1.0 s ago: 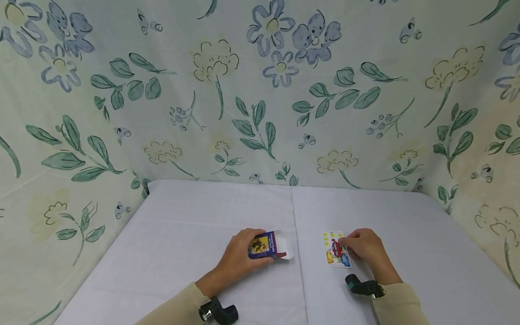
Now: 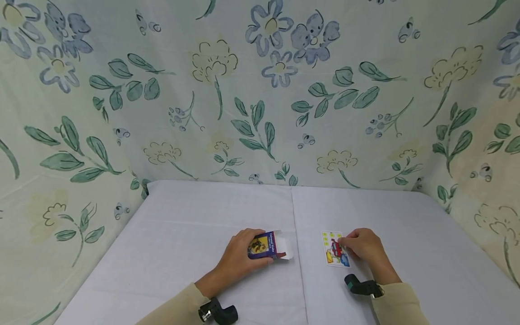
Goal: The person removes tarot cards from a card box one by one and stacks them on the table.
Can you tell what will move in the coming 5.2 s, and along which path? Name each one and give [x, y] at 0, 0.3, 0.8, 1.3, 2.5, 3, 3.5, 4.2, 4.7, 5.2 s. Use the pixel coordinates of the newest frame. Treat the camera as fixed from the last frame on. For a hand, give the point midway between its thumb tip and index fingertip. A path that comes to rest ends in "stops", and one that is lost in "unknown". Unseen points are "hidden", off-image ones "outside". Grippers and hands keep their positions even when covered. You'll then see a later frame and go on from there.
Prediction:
right hand: [350, 244] [350, 244] [351, 244] [344, 234] [289, 246] [285, 250] [285, 249] [286, 251] [288, 251] [293, 248]

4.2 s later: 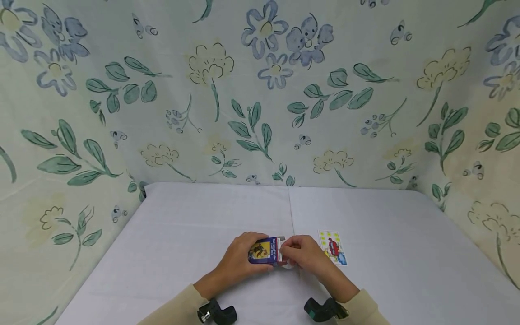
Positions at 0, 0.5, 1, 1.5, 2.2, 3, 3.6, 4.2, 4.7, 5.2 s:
tarot card with black-cloaked figure: [281, 249] [280, 249] [281, 246] [282, 245] [284, 240] [286, 237] [289, 235] [291, 233] [297, 228] [313, 233]
right hand: [284, 251] [286, 250] [290, 248] [292, 250] [299, 243] [304, 239] [310, 234] [316, 228] [324, 224] [333, 219]

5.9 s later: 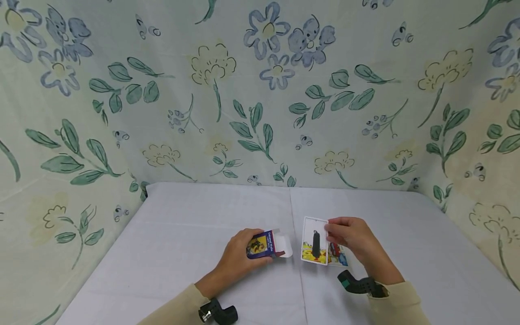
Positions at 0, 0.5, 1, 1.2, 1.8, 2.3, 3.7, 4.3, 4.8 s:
tarot card with black-cloaked figure: [315, 241] [320, 231] [325, 231] [329, 234] [335, 240] [336, 244] [335, 247] stops
right hand: [331, 226] [340, 224] [341, 228] [343, 228] [351, 233] [350, 236] [349, 243] stops

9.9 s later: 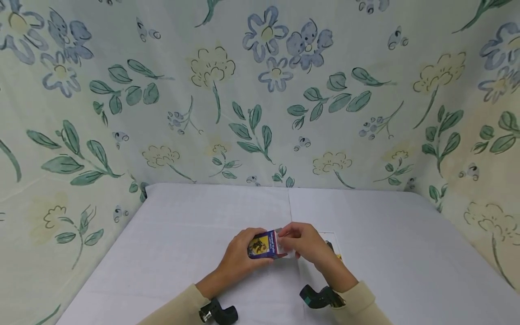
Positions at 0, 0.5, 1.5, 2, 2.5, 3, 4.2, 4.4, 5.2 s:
tarot card with colorful figures and blue sky: hidden hidden hidden [277, 242] [281, 241] [286, 238] [301, 222] [311, 229] [317, 238]
right hand: [282, 239] [280, 241] [281, 241] [282, 242] [289, 240] [299, 238] [323, 217] [329, 215] [336, 224]

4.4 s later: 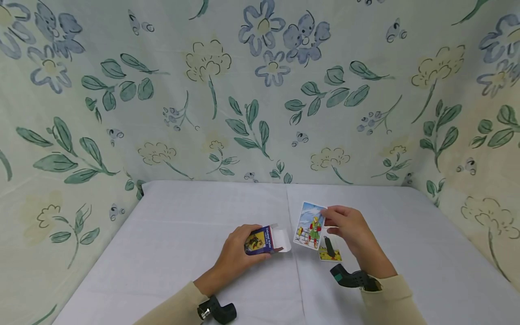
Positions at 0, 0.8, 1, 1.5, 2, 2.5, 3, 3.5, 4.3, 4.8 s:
tarot card with colorful figures and blue sky: [310, 226] [316, 235] [322, 235] [332, 240] [329, 241] [330, 242] [327, 243] stops
right hand: [327, 211] [334, 220] [337, 220] [343, 225] [340, 227] [341, 230] stops

